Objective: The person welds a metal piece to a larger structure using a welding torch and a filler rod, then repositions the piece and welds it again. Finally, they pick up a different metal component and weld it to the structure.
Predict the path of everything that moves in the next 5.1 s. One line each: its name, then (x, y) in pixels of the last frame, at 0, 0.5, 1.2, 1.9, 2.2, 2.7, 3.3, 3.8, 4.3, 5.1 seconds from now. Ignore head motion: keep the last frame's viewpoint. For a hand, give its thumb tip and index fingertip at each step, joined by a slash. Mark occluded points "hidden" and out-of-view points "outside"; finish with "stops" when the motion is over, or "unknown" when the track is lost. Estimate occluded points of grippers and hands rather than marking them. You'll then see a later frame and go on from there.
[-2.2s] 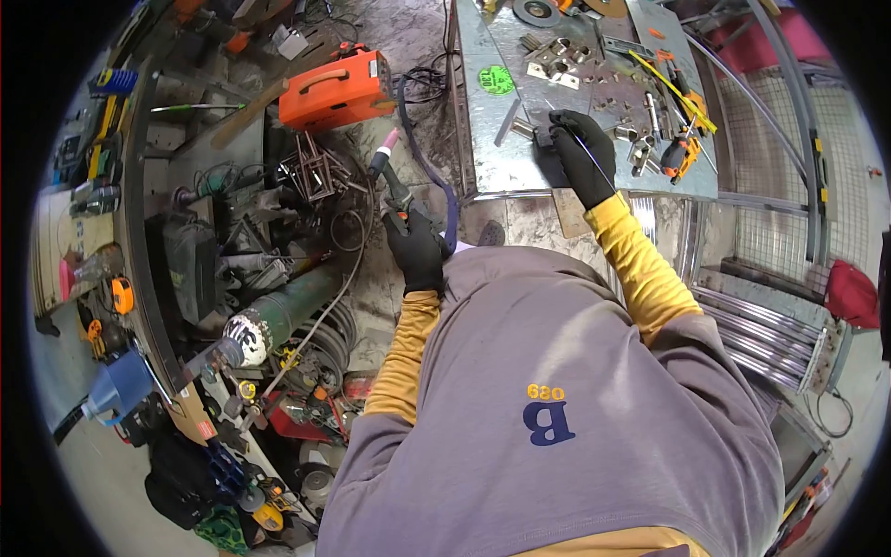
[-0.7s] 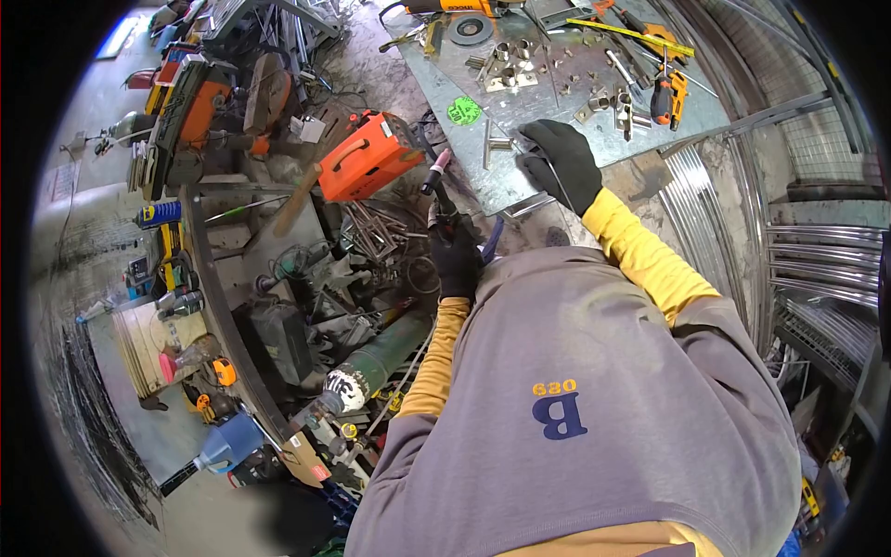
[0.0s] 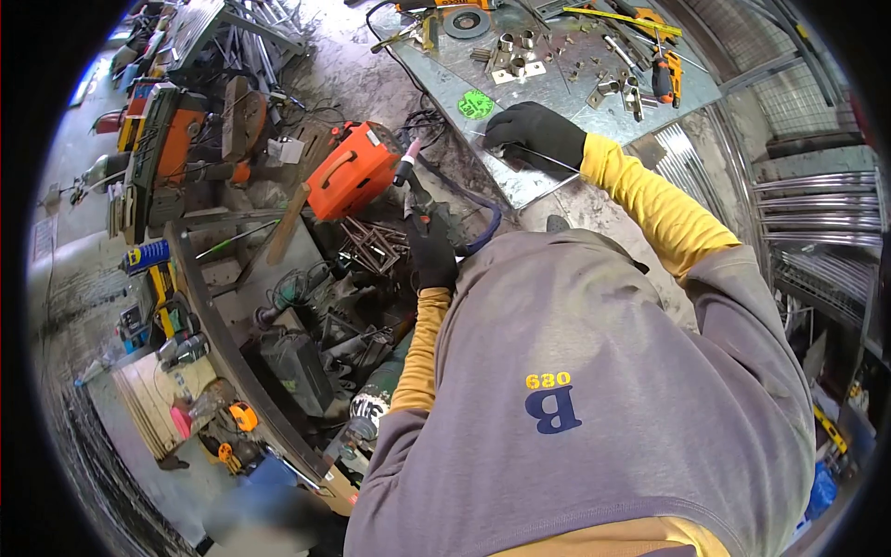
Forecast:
TIG welding torch with pink nozzle: (414, 182) (405, 171) (409, 182) (421, 167) (399, 178) (466, 205) (455, 168) (463, 167) (469, 171) (468, 172)
thin metal filler rod: (540, 156) (531, 151) (524, 152) (539, 140) (550, 145) (579, 176) (578, 198) (572, 216) (558, 214) (545, 213)
steel bracket with tube and flat bar: (498, 148) (490, 145) (495, 145) (501, 139) (516, 151) (528, 165) (510, 160) stops
left hand: (438, 215)/(421, 200) (410, 210)/(407, 195) (403, 217)/(403, 204) (408, 202)/(415, 191) (388, 212)/(393, 208) (443, 228)/(448, 200) (437, 193)/(446, 184) (447, 188)/(455, 191) (451, 195)/(462, 193) (457, 194)/(463, 177)
right hand: (507, 155)/(492, 147) (500, 144)/(503, 129) (500, 144)/(507, 126) (506, 138)/(511, 126) (528, 144)/(535, 132) (555, 151)/(550, 138) (580, 175)/(562, 160) (550, 190)/(541, 173) (537, 192)/(527, 171) (523, 190)/(520, 169)

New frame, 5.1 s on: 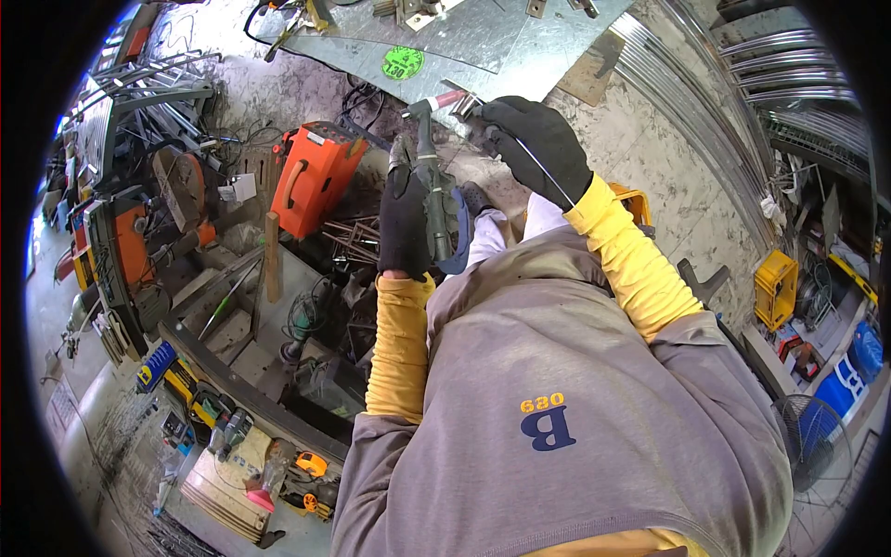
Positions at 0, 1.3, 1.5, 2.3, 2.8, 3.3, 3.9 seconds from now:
left hand: (422, 169)/(421, 146) (430, 161)/(408, 133) (429, 170)/(423, 139) (417, 159)/(412, 134) (415, 166)/(426, 160) (417, 185)/(406, 146) (413, 164)/(424, 162)
right hand: (495, 136)/(481, 114) (497, 136)/(483, 116) (496, 137)/(484, 112) (491, 139)/(484, 125) (500, 139)/(485, 116) (502, 154)/(485, 132) (500, 139)/(488, 116)

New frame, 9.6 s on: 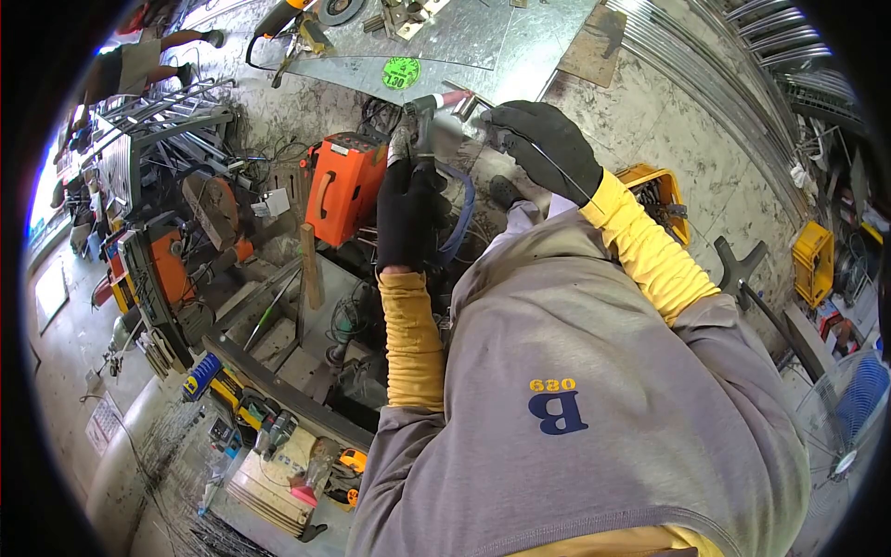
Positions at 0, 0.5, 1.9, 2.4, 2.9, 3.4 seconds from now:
left hand: (426, 165)/(434, 170) (426, 170)/(430, 169) (424, 178)/(425, 170) (426, 196)/(425, 174) (428, 188)/(425, 165) (423, 181)/(418, 173)
right hand: (502, 138)/(492, 117) (505, 141)/(491, 117) (507, 157)/(494, 131) stops

